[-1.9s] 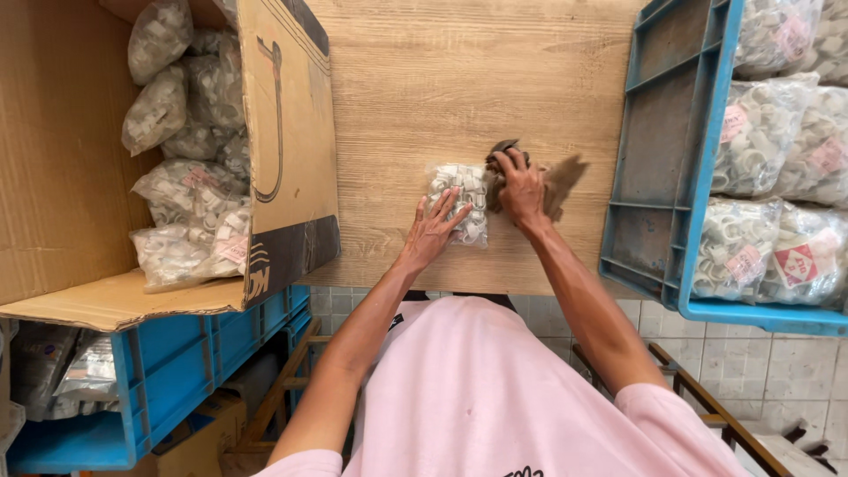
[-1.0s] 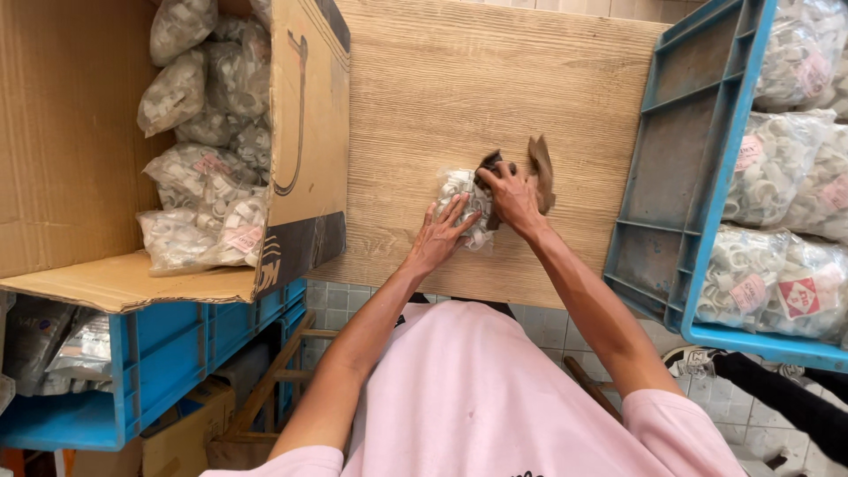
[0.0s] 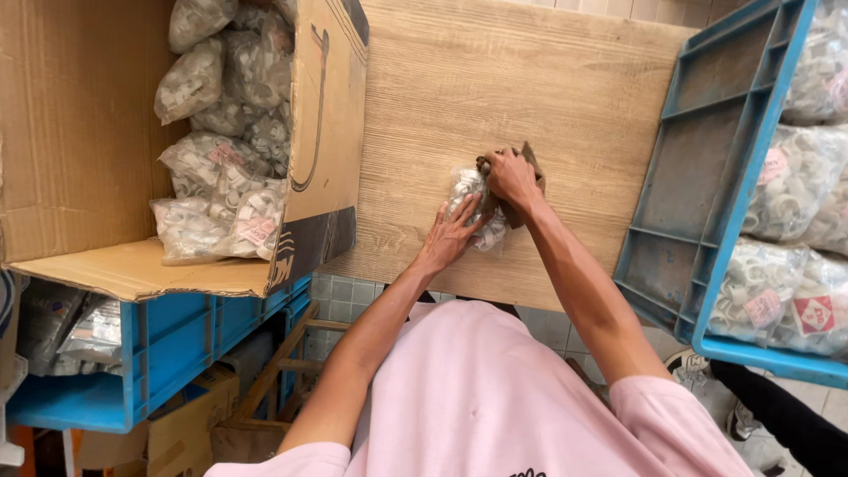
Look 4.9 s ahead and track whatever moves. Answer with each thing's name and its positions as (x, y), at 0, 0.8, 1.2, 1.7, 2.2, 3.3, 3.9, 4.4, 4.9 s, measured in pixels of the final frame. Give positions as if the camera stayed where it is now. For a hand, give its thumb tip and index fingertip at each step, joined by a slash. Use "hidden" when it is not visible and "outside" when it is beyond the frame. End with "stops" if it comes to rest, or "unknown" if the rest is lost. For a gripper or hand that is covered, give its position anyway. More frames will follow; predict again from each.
brown cloth rag: (514, 179) (500, 173) (500, 172) (540, 200) (545, 216) (556, 250) (587, 236) (542, 213) (539, 208)
clear bag of white plastic clips: (477, 209) (477, 214) (475, 216) (479, 209) (483, 210) (481, 210) (489, 212) (482, 215) (498, 214)
left hand: (477, 240)/(491, 217) (480, 241)/(485, 226) (479, 242)/(485, 224) (478, 243)/(493, 217) (479, 242)/(492, 216) (475, 244)/(483, 206) (470, 237)/(490, 211) (479, 243)/(477, 203) (478, 242)/(484, 200)
right hand: (494, 171)/(486, 165) (468, 176)/(463, 178) (470, 178)/(463, 176) (512, 212)/(499, 195) (525, 230)/(506, 204) (520, 260)/(507, 242) (559, 235)/(551, 212) (497, 238)/(492, 221) (509, 230)/(499, 222)

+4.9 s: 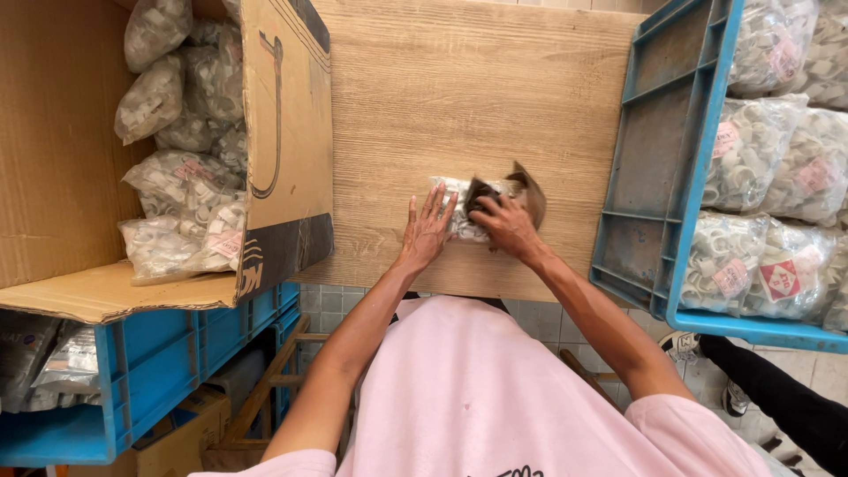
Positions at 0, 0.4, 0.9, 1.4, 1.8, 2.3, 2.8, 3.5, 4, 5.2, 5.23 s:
brown cloth rag: (510, 199) (510, 196) (517, 202) (516, 195) (523, 190) (510, 187) (528, 198) (519, 194) (522, 203) (511, 208) (513, 209)
clear bag of white plastic clips: (472, 208) (468, 207) (468, 208) (467, 210) (469, 208) (467, 209) (466, 210) (454, 208) (456, 208) (452, 213) (453, 214)
right hand: (483, 223)/(472, 216) (483, 224)/(461, 210) (481, 219)/(463, 206) (489, 217)/(470, 200) (492, 198)/(474, 179) (479, 203)/(458, 192) (494, 207)/(484, 191) (491, 193)/(481, 172) (485, 201)/(478, 182) (482, 217)/(464, 194) (482, 214)/(466, 190)

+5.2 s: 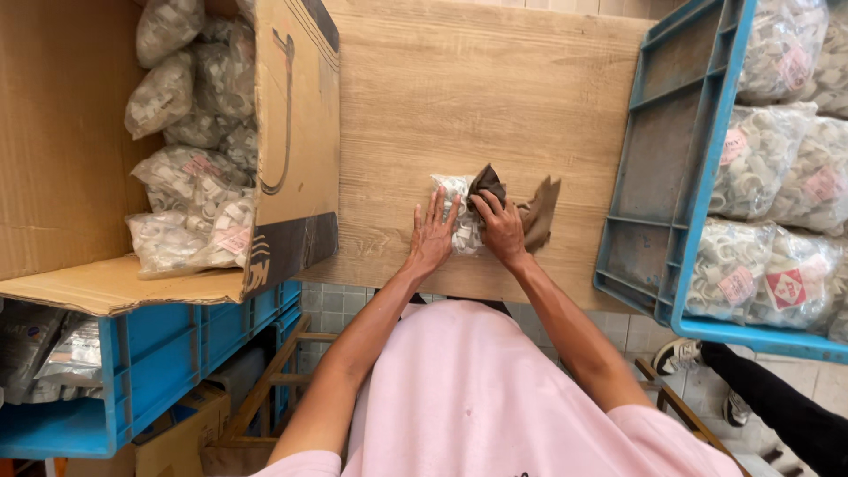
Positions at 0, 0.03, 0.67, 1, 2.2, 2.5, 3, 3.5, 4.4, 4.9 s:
brown cloth rag: (518, 209) (520, 210) (530, 222) (528, 221) (527, 206) (517, 191) (526, 187) (542, 219) (510, 192) (520, 188)
left hand: (454, 228)/(458, 197) (454, 228)/(458, 197) (455, 227)/(460, 196) (455, 227)/(460, 196) (450, 231)/(469, 206) (443, 231)/(470, 210) (441, 230)/(474, 211) (443, 209)/(448, 187) (456, 232)/(448, 193) (455, 232)/(448, 191)
right hand: (488, 219)/(471, 195) (488, 215)/(473, 191) (502, 208)/(494, 183) (495, 229)/(480, 198) (499, 210)/(486, 189) (480, 186)/(472, 179) (492, 182)/(484, 172) (510, 214)/(502, 195) (475, 196)/(458, 181) (483, 181)/(478, 182)

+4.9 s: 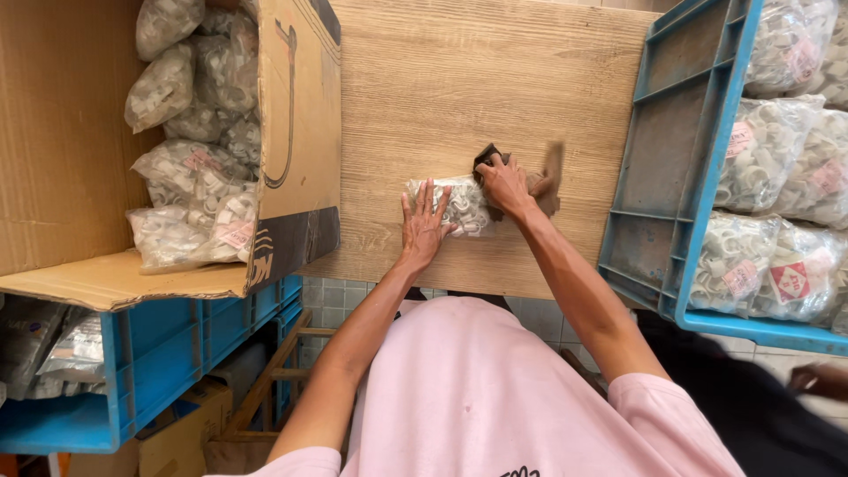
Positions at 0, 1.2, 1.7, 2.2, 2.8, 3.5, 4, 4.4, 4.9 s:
brown cloth rag: (522, 183) (501, 206) (552, 206) stops
clear bag of white plastic clips: (449, 207) hidden (454, 207) (453, 207) (484, 223) (508, 254) (685, 250) outside outside
right hand: (485, 175)/(480, 176) (459, 234)/(451, 219) (513, 218)/(504, 184) (469, 214)/(476, 231) (487, 226)/(499, 197) (510, 261)/(525, 218) (674, 275)/(685, 218) (845, 186)/outside (847, 54)/outside

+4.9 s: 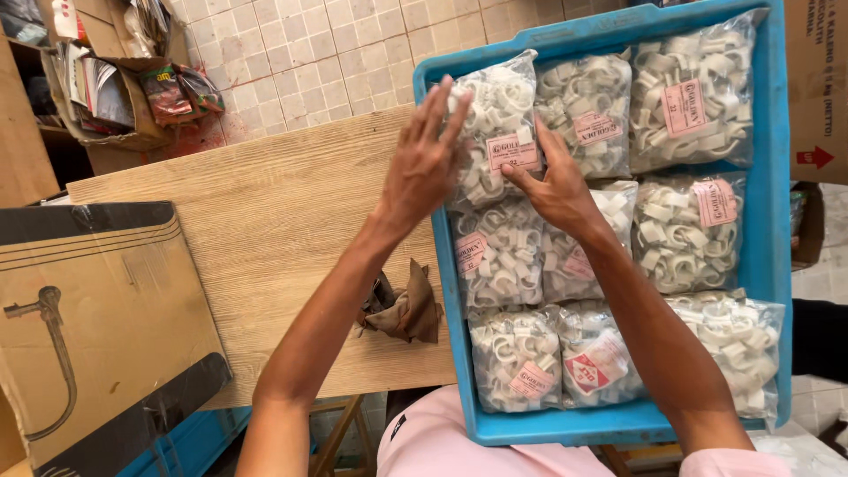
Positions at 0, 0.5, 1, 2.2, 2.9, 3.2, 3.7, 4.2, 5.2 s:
clear bag of white plastic clips: (493, 130) (488, 121) (501, 161) stops
clear bag of white plastic clips: (29, 309) (29, 309) (29, 309) (29, 309) (30, 306) (38, 314) (52, 326) outside (313, 312)
left hand: (468, 138)/(465, 91) (494, 142)/(491, 92) (414, 304)/(403, 268) outside/(27, 457) (26, 331)/outside (6, 338)/outside (14, 359)/(5, 332) outside (278, 317)/(297, 306)
right hand: (503, 167)/(533, 109) (494, 155)/(510, 108) (490, 301)/(503, 262) (119, 453)/(94, 424) (7, 326)/(21, 298) outside/(39, 293) outside/(50, 292) outside (310, 342)/(323, 297)

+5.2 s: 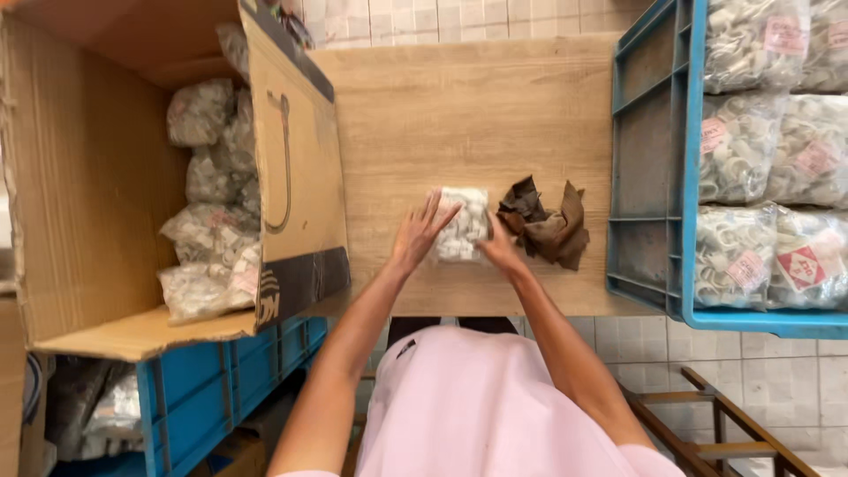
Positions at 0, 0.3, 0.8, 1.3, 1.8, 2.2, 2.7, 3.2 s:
brown cloth rag: (546, 223) (546, 223) (546, 223) (546, 223) (545, 221) (487, 222) (490, 218) (479, 223)
clear bag of white plastic clips: (460, 224) (459, 224) (456, 228) (454, 229) (437, 219) (448, 223) stops
left hand: (433, 218)/(461, 206) (443, 246)/(442, 216) (447, 251)/(441, 223) (467, 260)/(441, 220) (455, 242)/(443, 210) (457, 250)/(442, 234) (464, 256)/(447, 220) (464, 256)/(443, 225)
right hand: (467, 245)/(483, 205) (480, 254)/(487, 235) (485, 251)/(487, 237) (503, 246)/(499, 237) (523, 237)/(522, 210) (450, 245)/(458, 228) (483, 228)/(477, 202) (461, 240)/(451, 218)

